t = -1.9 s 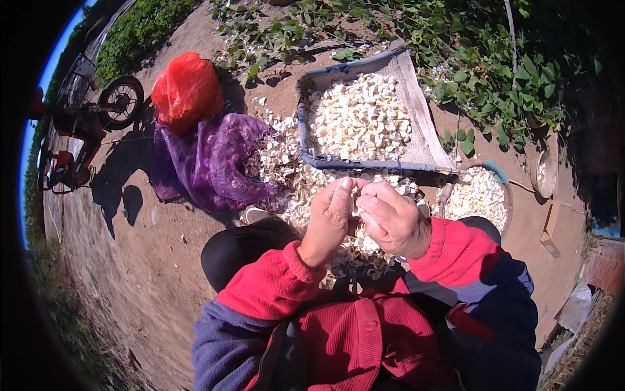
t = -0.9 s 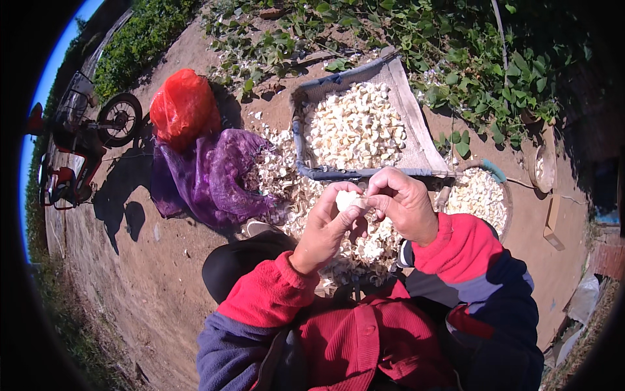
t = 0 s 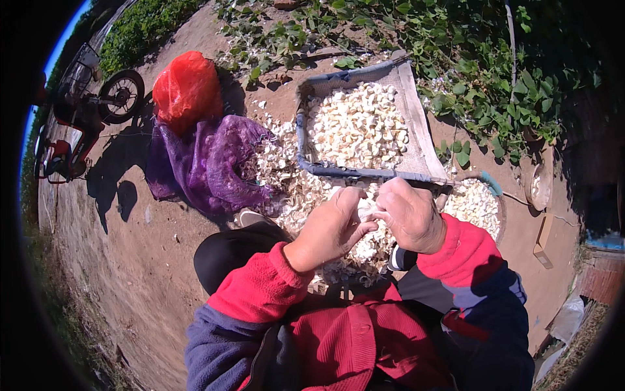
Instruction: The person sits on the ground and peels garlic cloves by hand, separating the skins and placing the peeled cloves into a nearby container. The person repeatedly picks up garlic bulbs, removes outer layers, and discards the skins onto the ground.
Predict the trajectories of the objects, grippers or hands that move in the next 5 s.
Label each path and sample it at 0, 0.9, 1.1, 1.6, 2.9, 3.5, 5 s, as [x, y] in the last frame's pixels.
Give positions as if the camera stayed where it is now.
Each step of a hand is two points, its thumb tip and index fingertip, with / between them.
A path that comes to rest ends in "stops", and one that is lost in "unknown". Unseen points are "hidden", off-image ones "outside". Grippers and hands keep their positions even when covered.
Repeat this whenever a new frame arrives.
white garlic bulb: [366, 209] [357, 192] [359, 196] [362, 200] [361, 199] [370, 191] [383, 171]
left hand: [375, 227]/[362, 202] [353, 193]/[361, 180] [357, 197]/[367, 183] [360, 202]/[371, 182] [354, 189]/[367, 179] [359, 178]/[376, 165] [372, 155]/[385, 147]
right hand: [378, 213]/[384, 205] [381, 203]/[385, 188] [376, 203]/[373, 186] [375, 214]/[372, 199] [366, 212]/[372, 202] [369, 194]/[373, 185] [386, 183]/[396, 171]

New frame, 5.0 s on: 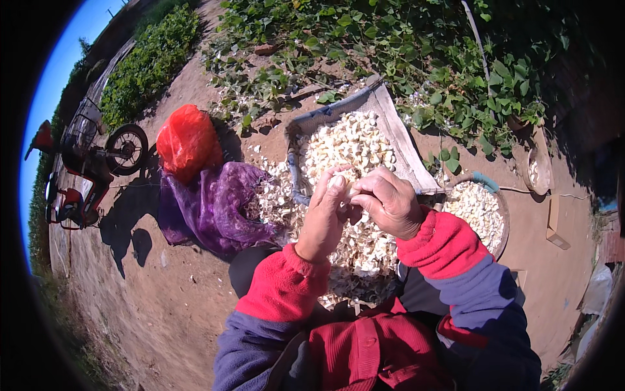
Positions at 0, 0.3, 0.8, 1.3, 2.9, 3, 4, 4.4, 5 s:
white garlic bulb: [350, 191] [349, 199] [333, 193] [350, 201] [348, 202] [347, 203] [341, 193] [344, 192] [347, 192]
left hand: [337, 178]/[350, 170] [341, 187]/[356, 199] [325, 180]/[338, 178] [342, 187]/[351, 190] [340, 195]/[350, 201] [340, 196]/[351, 200] [327, 185]/[338, 185] [340, 191]/[348, 195] [339, 190]/[347, 188]
right hand: [354, 200]/[358, 188] [356, 207]/[359, 200] [359, 226]/[361, 214] [364, 211]/[355, 206] [350, 204]/[351, 191] [350, 202]/[351, 190] [343, 199]/[342, 186] [348, 195]/[352, 190] [361, 178]/[360, 180]

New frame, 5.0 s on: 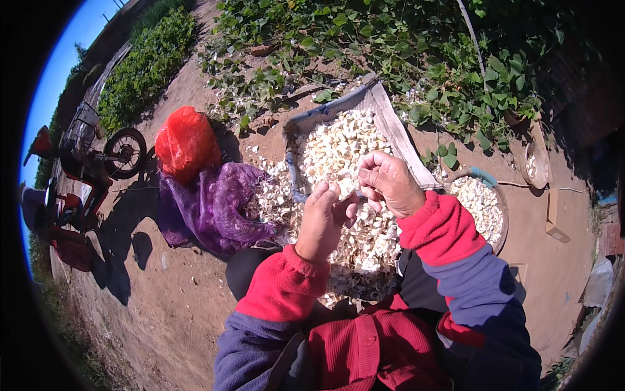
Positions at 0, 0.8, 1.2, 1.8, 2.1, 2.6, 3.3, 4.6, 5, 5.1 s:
white garlic bulb: [346, 188] [335, 194] [348, 191] [368, 206] [352, 201] [355, 196] [350, 198] [358, 211] [344, 209] [347, 206]
left hand: [337, 186]/[346, 184] [333, 189]/[337, 194] [338, 189]/[344, 184] [359, 198]/[371, 207] [344, 192]/[359, 185] [346, 194]/[365, 198] [343, 191]/[357, 189] [350, 203]/[372, 212] [330, 192]/[355, 196] [332, 193]/[357, 187]
right hand: [359, 173]/[359, 175] [345, 191]/[348, 190] [365, 176]/[362, 182] [439, 204]/[437, 188] [362, 207]/[361, 201] [361, 200]/[367, 197] [360, 206]/[366, 197] [364, 223]/[365, 216] [355, 218]/[362, 199] [356, 216]/[361, 196]

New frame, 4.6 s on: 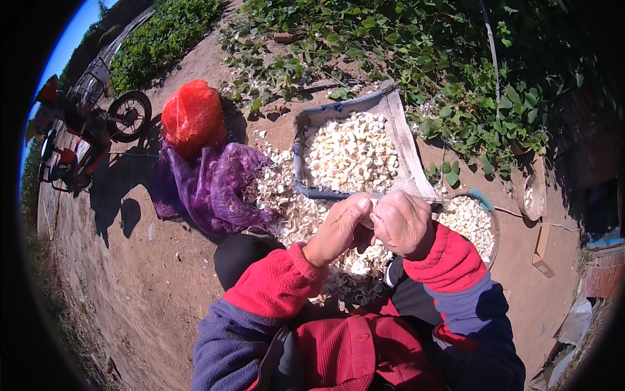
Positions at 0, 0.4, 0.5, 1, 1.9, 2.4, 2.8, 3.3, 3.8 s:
white garlic bulb: [370, 210] [357, 205] [360, 203] [357, 199] [361, 199] [362, 206] [367, 200] [357, 193] [382, 202]
left hand: [363, 200]/[381, 213] [347, 187]/[369, 194] [348, 188]/[372, 186] [358, 202]/[369, 174] [359, 196]/[375, 182] [363, 199]/[374, 188] [367, 200]/[370, 181] [358, 188]/[365, 177] [373, 194]/[377, 194]
right hand: [374, 223]/[378, 216] [365, 216]/[376, 198] [367, 215]/[376, 196] [371, 212]/[364, 193] [364, 213]/[364, 196] [367, 195]/[367, 192] [383, 174]/[372, 187] [407, 176]/[402, 175] [443, 224]/[449, 215]

